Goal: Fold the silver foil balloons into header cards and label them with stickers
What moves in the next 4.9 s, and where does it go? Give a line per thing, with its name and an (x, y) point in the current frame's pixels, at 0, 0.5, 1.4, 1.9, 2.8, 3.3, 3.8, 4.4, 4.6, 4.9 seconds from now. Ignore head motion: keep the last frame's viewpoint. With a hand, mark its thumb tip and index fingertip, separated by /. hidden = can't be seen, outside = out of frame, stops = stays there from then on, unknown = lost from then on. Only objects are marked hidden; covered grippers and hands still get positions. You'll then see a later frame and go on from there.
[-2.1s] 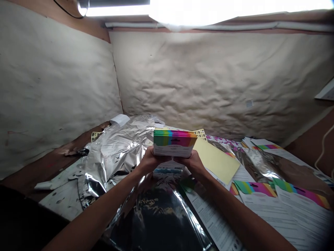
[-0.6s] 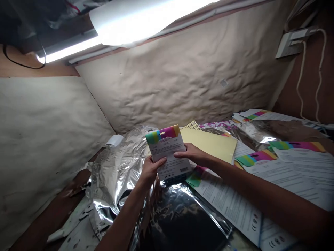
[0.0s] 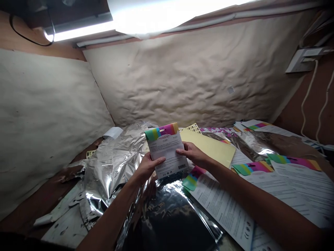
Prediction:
banded stack of rainbow header cards: (166, 151) (166, 151) hidden hidden (158, 146) (157, 146) (155, 146) (156, 147) (157, 145) (160, 148)
small white sticker: hidden hidden hidden (137, 164) (167, 143) (159, 147) hidden hidden hidden hidden
right hand: (177, 151)/(170, 147) (174, 152)/(170, 147) (154, 168)/(147, 171) (142, 167)/(144, 169) (168, 141)/(167, 144) (161, 147)/(163, 150) (157, 150)/(153, 148) (163, 151)/(157, 148) (163, 142)/(168, 127) (161, 147)/(167, 128)

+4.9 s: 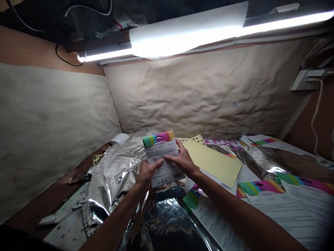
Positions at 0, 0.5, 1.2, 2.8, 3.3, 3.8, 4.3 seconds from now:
banded stack of rainbow header cards: (163, 158) (162, 147) (165, 159) hidden outside hidden hidden
rainbow-topped header card pack: hidden hidden hidden hidden hidden (214, 182) (220, 177)
yellow backing sheet: (213, 162) (213, 162) (213, 162) (213, 162) (213, 162) (213, 162) (194, 152)
left hand: (164, 160)/(162, 156) (153, 152)/(158, 148) (151, 152)/(167, 152) unknown
right hand: (164, 156)/(171, 138) (166, 154)/(163, 147) (171, 154)/(166, 150) unknown

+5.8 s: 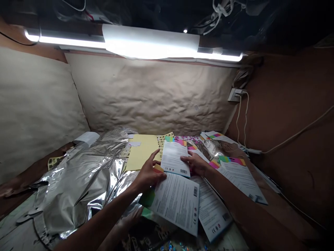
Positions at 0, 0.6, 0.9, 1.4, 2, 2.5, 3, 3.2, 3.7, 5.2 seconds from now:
rainbow-topped header card pack: (175, 157) (183, 151) (173, 158) (163, 162) (150, 161) (151, 165) (149, 163) (155, 170) (152, 171) (166, 172)
rainbow-topped header card pack: (174, 201) (149, 177) (154, 163) (162, 161) (148, 161) (150, 164) (148, 163) (153, 169) (149, 171) (166, 172)
rainbow-topped header card pack: (211, 209) (211, 209) (211, 209) (211, 209) (204, 208) (199, 212) (194, 212) (175, 168) (161, 163) (164, 173)
left hand: (168, 175)/(159, 149) (154, 148)/(155, 139) (147, 128)/(161, 130) (164, 163)/(157, 151) (148, 158)/(146, 154) (150, 162)/(150, 158) (152, 160)/(148, 157) (158, 161)/(157, 160) (159, 162)/(157, 160) (155, 163)/(156, 150)
right hand: (180, 158)/(182, 150) (191, 152)/(188, 146) (181, 161)/(175, 153) (173, 165)/(171, 149) (191, 187)/(190, 168) (186, 195)/(189, 175) (189, 193)/(187, 175) (179, 161)/(179, 157) (189, 169)/(193, 153) (172, 171)/(172, 159)

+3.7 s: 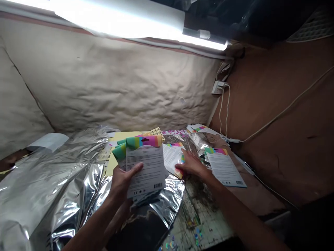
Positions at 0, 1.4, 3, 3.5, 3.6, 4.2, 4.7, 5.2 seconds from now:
rainbow-topped header card pack: (137, 174) (152, 175) (149, 168) (132, 158) (132, 158) (131, 162) (123, 171) (129, 163)
rainbow-topped header card pack: (133, 176) (152, 175) (149, 168) (132, 158) (132, 158) (131, 162) (123, 171) (129, 163)
rainbow-topped header card pack: (146, 166) (131, 191) (116, 183) (82, 165) (81, 165) (88, 171) (92, 180) (103, 168)
white paper band: hidden hidden hidden hidden hidden (123, 126) (124, 152) (129, 152)
left hand: (144, 164)/(142, 161) (138, 167)/(139, 151) (138, 164)/(137, 159) (117, 154)/(122, 153) (118, 155)/(122, 153) (123, 156)/(121, 155) (123, 156)/(123, 156) (124, 155)/(120, 154)
right hand: (177, 165)/(181, 148) (159, 173)/(159, 159) (154, 144)/(154, 143) unknown

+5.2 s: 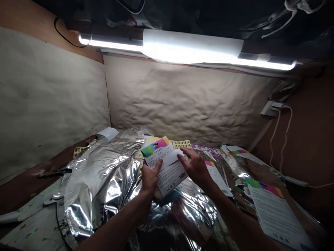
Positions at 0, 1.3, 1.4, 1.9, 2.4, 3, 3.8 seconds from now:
rainbow-topped header card pack: (164, 167) (179, 173) (179, 174) (175, 169) (180, 179) (183, 178) (205, 193)
rainbow-topped header card pack: (164, 167) (179, 173) (179, 174) (175, 169) (180, 179) (183, 178) (205, 193)
rainbow-topped header card pack: (164, 167) (179, 173) (179, 174) (175, 169) (180, 179) (183, 178) (205, 193)
white paper band: (166, 158) (179, 171) (178, 171) (173, 167) (174, 173) (176, 175) (202, 185)
left hand: (162, 159)/(156, 157) (178, 173)/(173, 164) (178, 174)/(173, 165) (176, 171)/(169, 163) (180, 176)/(175, 167) (181, 179)/(177, 169) (191, 197)/(182, 168)
right hand: (176, 158)/(175, 151) (186, 177)/(186, 168) (188, 178)/(189, 162) (192, 173)/(189, 166) (186, 181)/(185, 175) (185, 187)/(183, 177) (203, 183)/(198, 185)

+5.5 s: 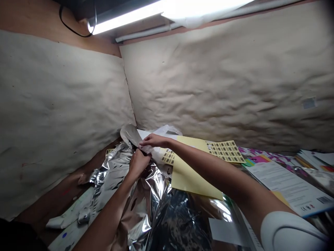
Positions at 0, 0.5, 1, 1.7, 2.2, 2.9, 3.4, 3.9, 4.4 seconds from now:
long white sticker strip: (146, 135) (153, 138) (150, 132) (145, 124) (170, 128) (165, 149) (165, 147) (154, 150) (157, 148)
silver foil balloons: (133, 185) (132, 183) (133, 182) (133, 176) (129, 180) stops
small white sticker: hidden hidden hidden hidden hidden hidden hidden (179, 165) (168, 172)
left hand: (152, 152)/(146, 151) (144, 151)/(145, 156) (144, 150)/(143, 155) (143, 150)/(144, 154) (162, 147)/(166, 151) (183, 173)/(181, 169) (182, 168)/(180, 167) (180, 169)/(182, 167) (177, 164)/(171, 160)
right hand: (140, 145)/(145, 146) (156, 142)/(157, 144) unknown

